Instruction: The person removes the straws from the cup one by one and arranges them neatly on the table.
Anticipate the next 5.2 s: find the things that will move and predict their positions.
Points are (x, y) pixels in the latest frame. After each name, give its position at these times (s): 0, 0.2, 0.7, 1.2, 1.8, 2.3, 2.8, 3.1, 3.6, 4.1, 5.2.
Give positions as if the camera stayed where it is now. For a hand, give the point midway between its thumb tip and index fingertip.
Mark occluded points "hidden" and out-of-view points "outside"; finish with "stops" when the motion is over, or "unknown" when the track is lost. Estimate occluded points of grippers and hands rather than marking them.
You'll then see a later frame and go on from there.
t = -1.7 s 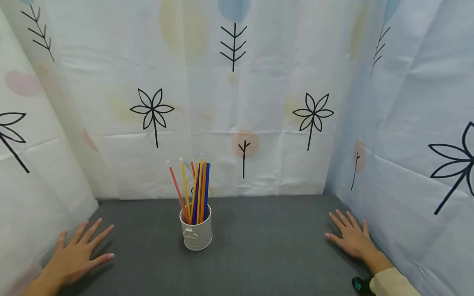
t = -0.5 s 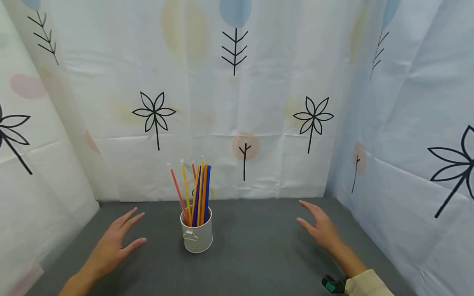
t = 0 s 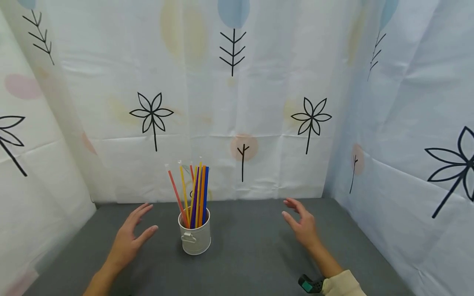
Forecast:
thick blue straw: (206, 200) (206, 200) (206, 200) (206, 200) (206, 200) (205, 199) (203, 199) (205, 198) (210, 187) (219, 171) (230, 189)
left hand: (152, 217) (157, 214) (165, 209) (180, 213) (185, 219) stops
right hand: (284, 207) (278, 205) (254, 200) (230, 194) (207, 197) (201, 199) (199, 201) (202, 199) (208, 185) (217, 166) (229, 181)

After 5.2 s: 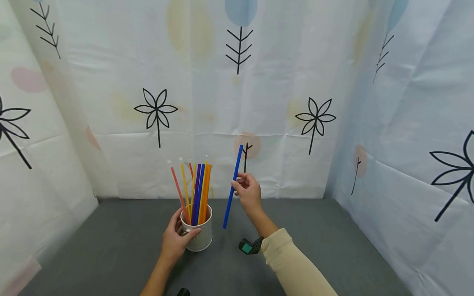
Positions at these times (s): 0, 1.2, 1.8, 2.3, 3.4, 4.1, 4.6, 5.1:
thick blue straw: (233, 187) (233, 218) (230, 223) (228, 227) (228, 229) (224, 229) stops
right hand: (233, 179) (232, 205) (229, 214) (225, 220) (226, 225) (221, 230) stops

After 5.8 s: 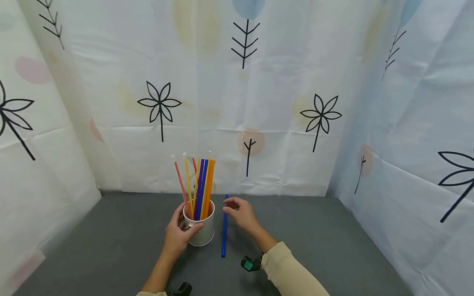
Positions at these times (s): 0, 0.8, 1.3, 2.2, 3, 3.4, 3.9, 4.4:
thick orange straw: (210, 192) (210, 192) (209, 192) (217, 183) (225, 169) (230, 166) (240, 177) (246, 199)
right hand: (222, 207) (208, 194) (206, 195) (215, 183) (227, 160) (230, 157) (239, 169) (244, 189)

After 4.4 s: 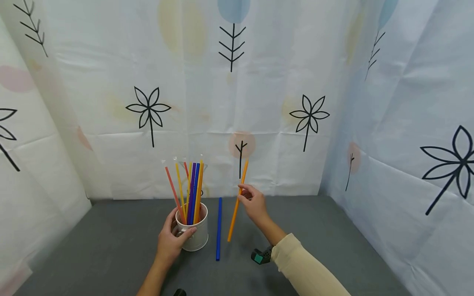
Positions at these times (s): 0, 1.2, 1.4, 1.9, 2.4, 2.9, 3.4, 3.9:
thick orange straw: (238, 201) (232, 224) (230, 225) (229, 227) (228, 228) stops
right hand: (236, 191) (230, 216) (229, 216) (226, 219) (226, 221) (224, 224) (222, 222) (223, 217)

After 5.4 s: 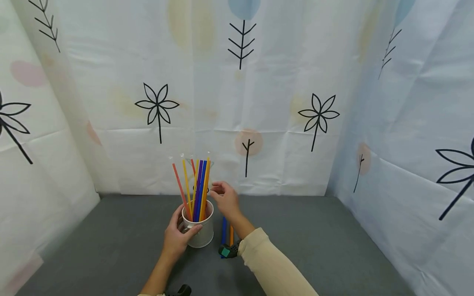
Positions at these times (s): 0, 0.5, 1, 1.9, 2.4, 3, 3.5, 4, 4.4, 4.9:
thick orange straw: (205, 192) (205, 192) (208, 192) (213, 190) (216, 186) (218, 180) (224, 173) (229, 174) (233, 180) (236, 189)
right hand: (209, 189) (204, 190) (205, 191) (210, 187) (215, 180) (218, 170) (226, 160) (230, 161) (235, 166) (237, 175)

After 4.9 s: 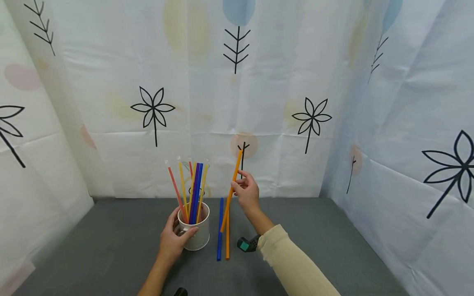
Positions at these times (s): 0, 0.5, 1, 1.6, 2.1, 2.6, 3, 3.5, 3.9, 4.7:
thick orange straw: (232, 191) (233, 201) (236, 210) (239, 215) (239, 220) (239, 225) (239, 227) (238, 227) stops
right hand: (233, 177) (234, 185) (237, 193) (237, 200) (236, 208) (237, 216) (236, 219) (234, 220) (233, 222) (230, 224)

